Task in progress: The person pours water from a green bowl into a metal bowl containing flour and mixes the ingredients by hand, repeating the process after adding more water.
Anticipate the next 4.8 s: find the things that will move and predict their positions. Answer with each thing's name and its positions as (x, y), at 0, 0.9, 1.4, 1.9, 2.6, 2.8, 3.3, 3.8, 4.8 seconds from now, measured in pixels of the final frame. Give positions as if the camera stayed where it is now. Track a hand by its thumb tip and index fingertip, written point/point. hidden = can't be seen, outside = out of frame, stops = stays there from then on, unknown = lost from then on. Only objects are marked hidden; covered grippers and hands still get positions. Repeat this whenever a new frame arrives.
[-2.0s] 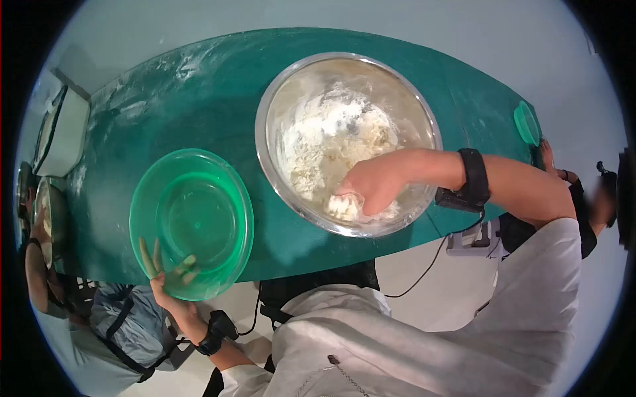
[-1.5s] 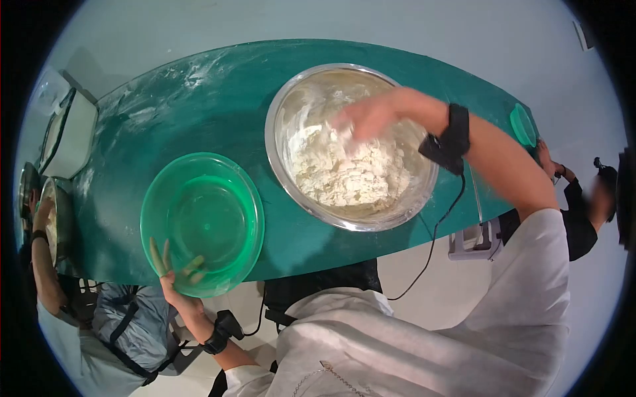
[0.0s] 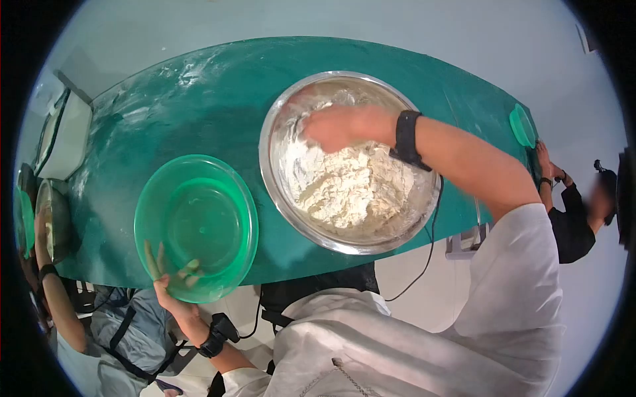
right hand: (329, 144)/(313, 143) (388, 216)/(359, 203) (382, 167)/(364, 145) (371, 206)/(365, 160) (367, 214)/(340, 198) (366, 203)/(340, 193) (323, 152)/(334, 137) (362, 218)/(331, 209) (351, 195)/(333, 151)

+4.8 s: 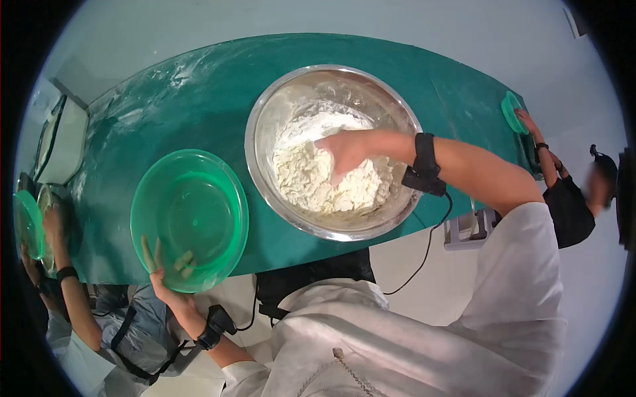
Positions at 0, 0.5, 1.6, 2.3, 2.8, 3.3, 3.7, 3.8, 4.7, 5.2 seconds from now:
shaggy flour dough: (329, 165) (325, 163) (332, 162) (331, 163) (328, 158) (329, 160) (327, 152) (323, 155) (327, 160) (330, 156)
right hand: (337, 183)/(320, 142) (369, 188)/(341, 187) (364, 157)/(362, 157) (373, 212)/(372, 212) (373, 193)/(368, 189) (328, 203)/(331, 202) (300, 197)/(310, 195) (310, 174)/(318, 172) (354, 179)/(346, 174) (355, 162)/(338, 123)

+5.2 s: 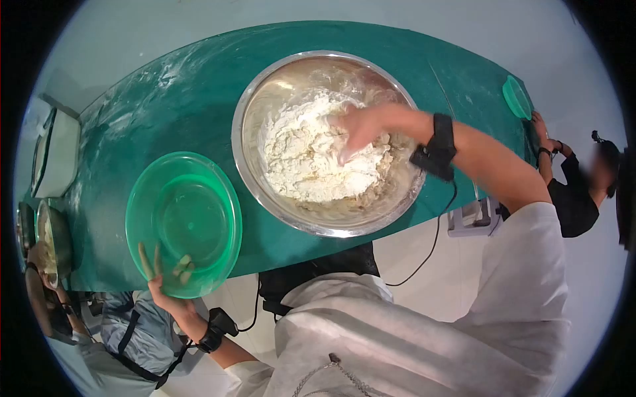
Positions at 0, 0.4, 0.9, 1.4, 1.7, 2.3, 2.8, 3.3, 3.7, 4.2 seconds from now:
large translucent green plastic bowl: (184, 224) (151, 208) (203, 166) (230, 145) (226, 137) (233, 121) (229, 109) (216, 128) (161, 204) (163, 237)
shaggy flour dough: (324, 149) (324, 152) (341, 150) (341, 150) (341, 150) (341, 150) (341, 150) (342, 150) (322, 151) (311, 143)
left hand: (158, 276)/(144, 248) (119, 278)/(123, 252) (119, 231)/(109, 165) (140, 197)/(120, 137) (139, 195)/(117, 126) (146, 170)/(122, 106) (146, 161)/(118, 93) (119, 168)/(136, 154) (117, 270)/(125, 247) (142, 287)/(143, 264)
right hand: (351, 154)/(331, 113) (363, 182)/(337, 149) (379, 151)/(366, 129) (377, 161)/(363, 147) (373, 161)/(362, 147) (372, 163)/(363, 149) (373, 162)/(365, 150) (377, 155)/(370, 137) (366, 192)/(340, 142) (316, 115)/(301, 84)

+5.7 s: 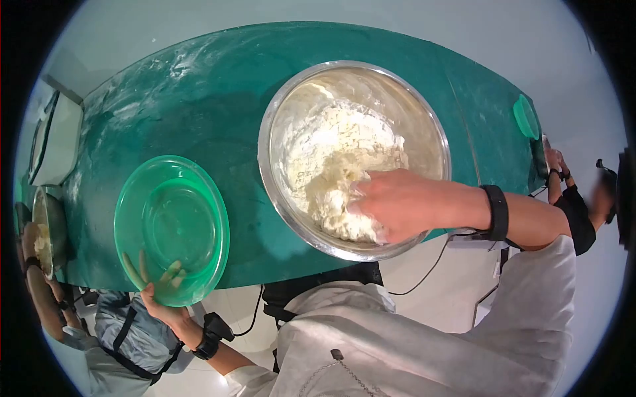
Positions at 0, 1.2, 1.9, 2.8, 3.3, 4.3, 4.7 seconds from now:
shaggy flour dough: (343, 170) (349, 167) (352, 166) (349, 167) (349, 168) (351, 158) (346, 156)
right hand: (385, 226)/(356, 208) (414, 211)/(398, 205) (382, 140)/(367, 111) (388, 178)/(374, 175) (319, 148)/(334, 128) (418, 174)/(404, 166) (407, 210)/(386, 207)

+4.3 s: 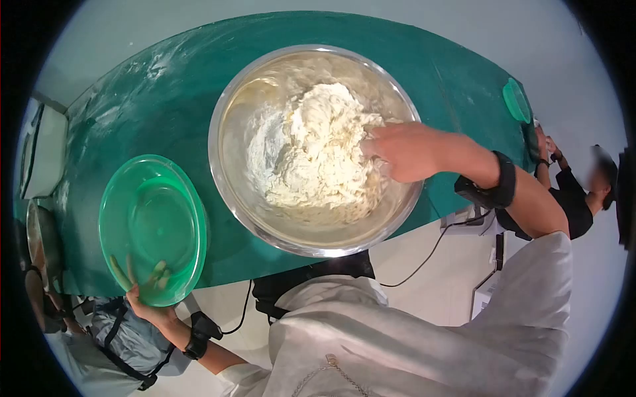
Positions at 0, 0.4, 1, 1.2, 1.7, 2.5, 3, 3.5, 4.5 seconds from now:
large steel mixing bowl: (316, 151) (313, 149) (311, 145) (308, 144) (308, 142) (307, 142) (305, 143) (302, 142) (309, 143)
shaggy flour dough: (318, 152) (313, 150) (306, 140) (303, 140) (308, 150) (293, 150) stops
right hand: (393, 167)/(379, 159) (381, 207)/(360, 203) (344, 126)/(340, 93) (305, 139)/(317, 86) (334, 199)/(323, 185) (279, 148)/(264, 110) (331, 197)/(331, 181) (294, 126)/(305, 96) (329, 176)/(313, 157)

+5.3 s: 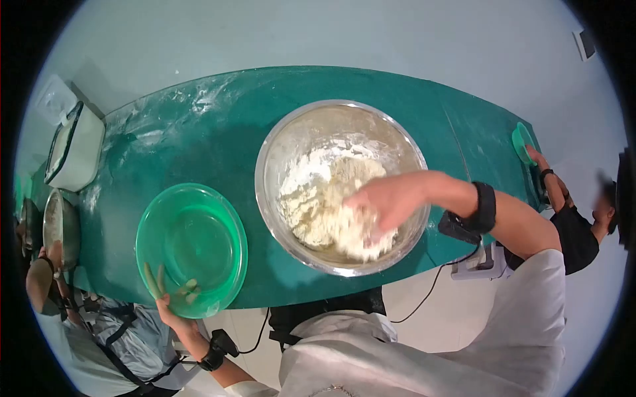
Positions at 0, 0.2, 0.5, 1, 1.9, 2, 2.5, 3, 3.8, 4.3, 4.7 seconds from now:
large steel mixing bowl: (343, 188) (341, 188) (341, 187) (339, 188) (346, 192) (348, 192) (344, 193) (346, 213) stops
shaggy flour dough: (336, 201) (332, 199) (333, 193) (331, 202) (350, 200) (354, 199) (345, 206) (338, 221) (345, 220) (339, 216) (343, 214)
right hand: (372, 239)/(345, 200) (370, 245)/(339, 231) (354, 217)/(333, 201) (311, 232)/(282, 198) (390, 211)/(372, 192) (388, 209)/(373, 182) (358, 225)/(338, 192) (365, 242)/(340, 231) (341, 256)/(325, 262) (356, 225)/(324, 206) (400, 227)/(388, 224)

